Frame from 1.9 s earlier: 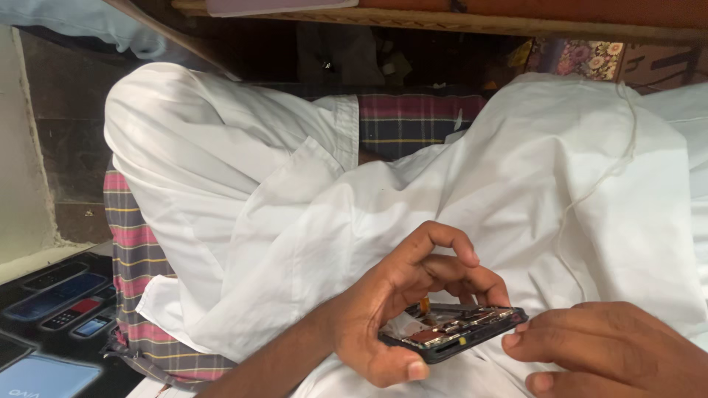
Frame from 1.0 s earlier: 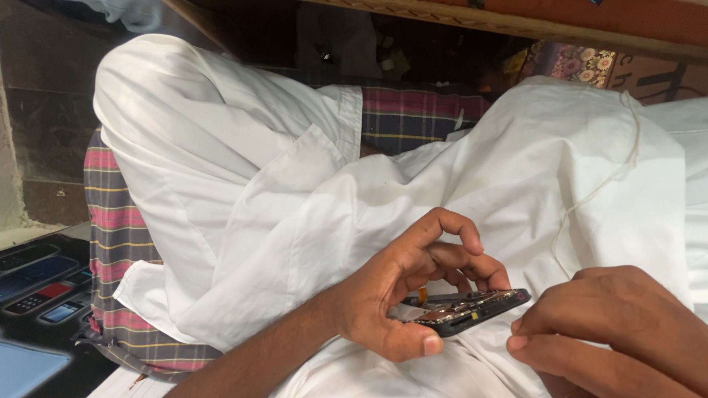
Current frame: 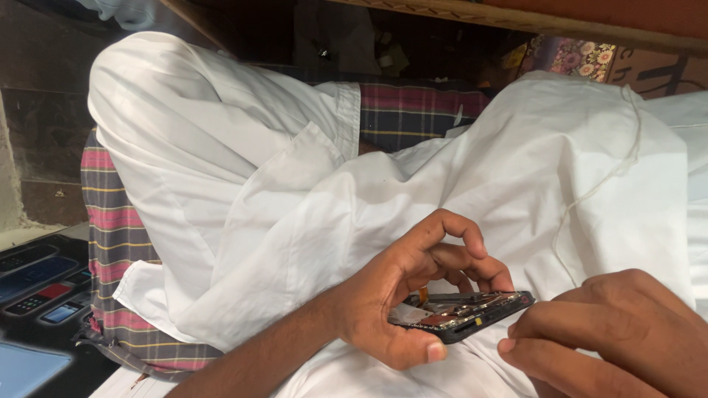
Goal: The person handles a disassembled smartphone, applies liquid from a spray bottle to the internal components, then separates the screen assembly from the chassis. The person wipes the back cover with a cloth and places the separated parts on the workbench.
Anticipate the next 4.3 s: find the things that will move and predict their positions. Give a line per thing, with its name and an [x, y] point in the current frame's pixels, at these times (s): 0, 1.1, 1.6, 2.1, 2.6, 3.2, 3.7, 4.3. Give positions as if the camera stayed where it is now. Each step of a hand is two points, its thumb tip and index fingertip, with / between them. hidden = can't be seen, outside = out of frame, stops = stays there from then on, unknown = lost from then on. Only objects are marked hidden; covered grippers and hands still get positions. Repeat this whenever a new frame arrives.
black disassembled smartphone: [461, 313] [456, 310] [464, 307] [466, 310] [463, 316] [452, 321] [454, 330] [455, 341]
left hand: [432, 349]/[471, 256] [438, 342]/[481, 246] [429, 338]/[474, 248] [417, 340]/[472, 253] [422, 341]/[475, 265] [430, 351]/[485, 269] [428, 362]/[490, 281] [432, 372]/[487, 299]
right hand: [508, 357]/[506, 344] [524, 351]/[506, 316] [535, 325]/[534, 299] [540, 325]/[541, 302] [519, 338]/[532, 284] [476, 364]/[495, 345] [472, 378]/[500, 356] [496, 367]/[509, 376]

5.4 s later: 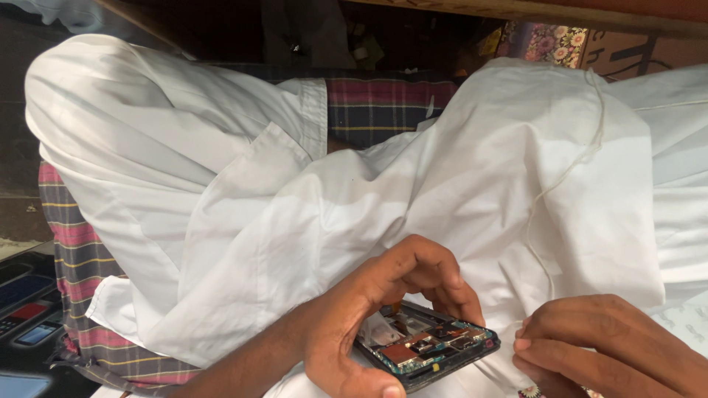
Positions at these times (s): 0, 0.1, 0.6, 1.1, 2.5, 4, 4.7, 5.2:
black disassembled smartphone: [426, 345] [423, 343] [388, 285] [386, 271] [420, 276] [427, 277] [436, 268] [443, 266]
left hand: [395, 383]/[453, 283] [392, 381]/[454, 279] [342, 279]/[408, 228] [343, 248]/[395, 218] [433, 277]/[414, 227] [461, 277]/[440, 243] [466, 269]/[450, 235] [473, 265]/[453, 230]
right hand: [520, 359]/[527, 340] [516, 358]/[519, 336] [465, 286]/[465, 272] [431, 282]/[435, 273] [437, 307]/[446, 268] [447, 319]/[449, 303] [447, 323]/[452, 311] [448, 324]/[446, 316]

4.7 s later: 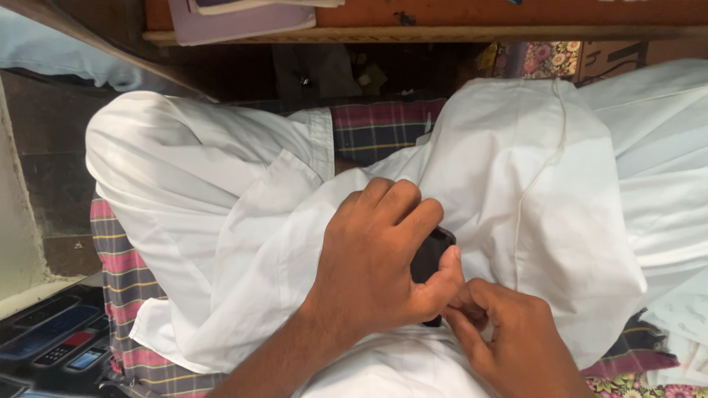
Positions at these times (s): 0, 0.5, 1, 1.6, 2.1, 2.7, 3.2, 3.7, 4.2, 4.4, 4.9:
black disassembled smartphone: [429, 265] [435, 263] [432, 262] [408, 263] [417, 250] hidden hidden hidden hidden hidden hidden
left hand: [446, 260]/[430, 230] [452, 255]/[433, 226] [450, 258]/[429, 227] [421, 247]/[405, 222] [436, 215]/[420, 185] unknown
right hand: [449, 319]/[454, 309] [450, 321]/[448, 313] [448, 332]/[458, 320] [437, 324]/[440, 306] [438, 312]/[449, 297] outside unknown

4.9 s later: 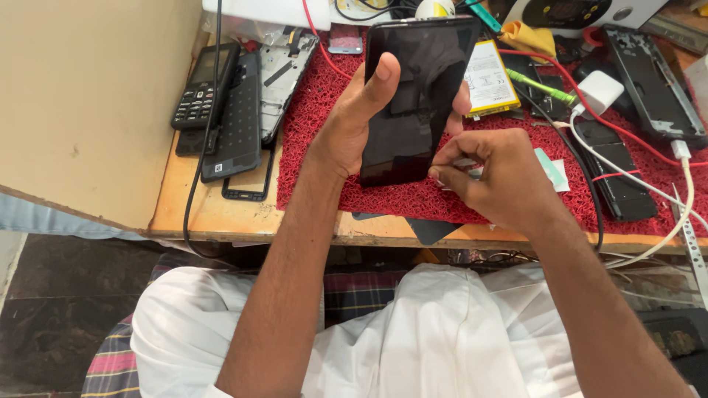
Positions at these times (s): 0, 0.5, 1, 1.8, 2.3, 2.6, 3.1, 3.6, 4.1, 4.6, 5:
black disassembled smartphone: [412, 102] [408, 100] [406, 107] [407, 111] [416, 120] [418, 121] [431, 123] [415, 129] [408, 120] stops
thin translucent plastic pry card: [458, 172] [458, 173] [465, 177] [486, 137] [505, 101] [528, 56] hidden hidden hidden hidden [350, 101]
left hand: [380, 70]/[448, 88] [349, 50]/[445, 83] [333, 36]/[412, 53] [344, 31]/[439, 61] [357, 43]/[437, 63] [368, 43]/[451, 65] [392, 51]/[448, 63] [391, 63]/[447, 52] [385, 74]/[384, 57] [363, 88]/[365, 78] [351, 125]/[352, 113]
right hand: [432, 175]/[436, 168] [433, 176]/[439, 169] [439, 172]/[449, 155] [466, 132]/[466, 126] [488, 81]/[489, 68] [513, 25]/[513, 14] [443, 39]/[430, 15] [405, 60]/[399, 39] [446, 63]/[423, 21] [487, 63]/[485, 37] [478, 67]/[485, 13]

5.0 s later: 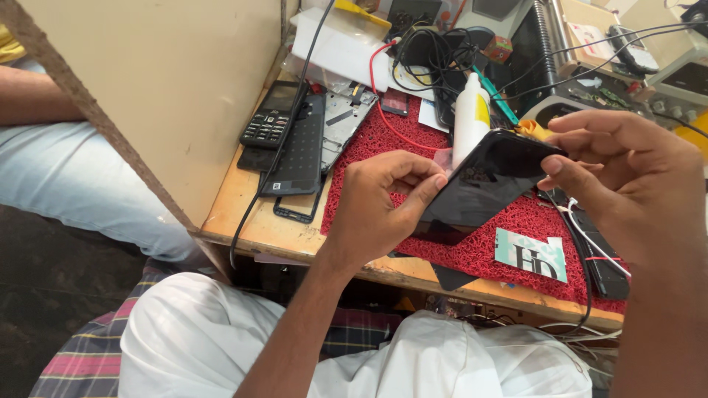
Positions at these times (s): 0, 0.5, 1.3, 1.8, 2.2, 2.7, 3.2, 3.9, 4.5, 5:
black disassembled smartphone: [483, 185] [488, 186] [480, 183] [492, 192] [515, 222] [505, 277] [490, 278] [537, 219] [539, 227] [507, 236]
white spray bottle: [471, 122] [471, 122] [471, 122] [471, 122] [471, 122] [471, 122] [471, 122] [471, 122] [663, 221] [505, 306]
thin translucent plastic pry card: [444, 161] [442, 178] [429, 181] hidden hidden hidden [483, 196] [497, 198] [504, 207] [497, 216]
left hand: [440, 179]/[442, 171] [444, 195]/[439, 181] [417, 193]/[415, 191] [468, 178]/[468, 157] [493, 227]/[503, 210] [489, 253]/[502, 234] [484, 238]/[498, 226] [502, 242]/[503, 218] [491, 227]/[492, 208] [467, 234]/[475, 209]
right hand: [548, 159]/[559, 125] [550, 163]/[557, 138] [528, 171]/[537, 131] [519, 206]/[547, 162] [526, 244]/[549, 226] [553, 316]/[532, 280] [541, 309]/[525, 289] [557, 114]/[567, 102] outside [565, 316]/[525, 245]

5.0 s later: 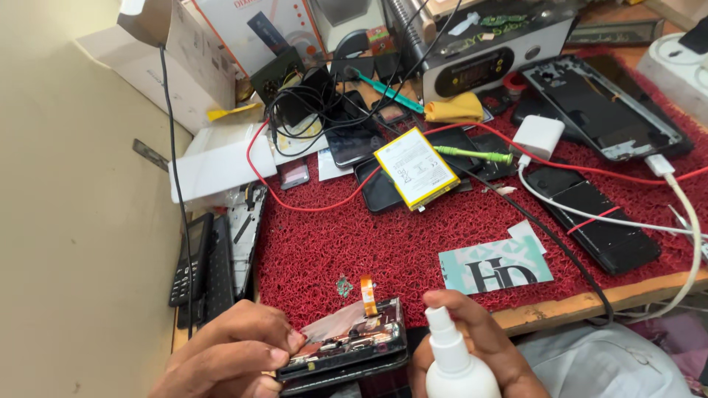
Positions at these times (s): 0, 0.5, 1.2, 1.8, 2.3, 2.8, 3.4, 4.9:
black disassembled smartphone: [348, 345] [345, 344] [348, 347] [354, 349] [363, 352] [360, 355] [320, 385] [335, 308]
white spray bottle: [457, 370] [463, 364] [421, 377] [429, 379] [458, 390] [452, 392] outside [345, 247]
thin translucent plastic pry card: [326, 328] [326, 326] [330, 327] [333, 328] outside outside outside [249, 397]
left hand: [279, 387]/[276, 353] [277, 371]/[273, 347] [282, 380]/[275, 351] [289, 391]/[283, 355] [314, 377]/[305, 356] outside/[294, 380] outside/[294, 387] [261, 324]/[262, 310]
right hand: [489, 394]/[434, 296] [444, 379]/[451, 286] [379, 389]/[412, 307] [386, 361]/[427, 308] [424, 381]/[438, 311] [434, 378]/[453, 305] [434, 355]/[474, 285] [348, 336]/[374, 268]

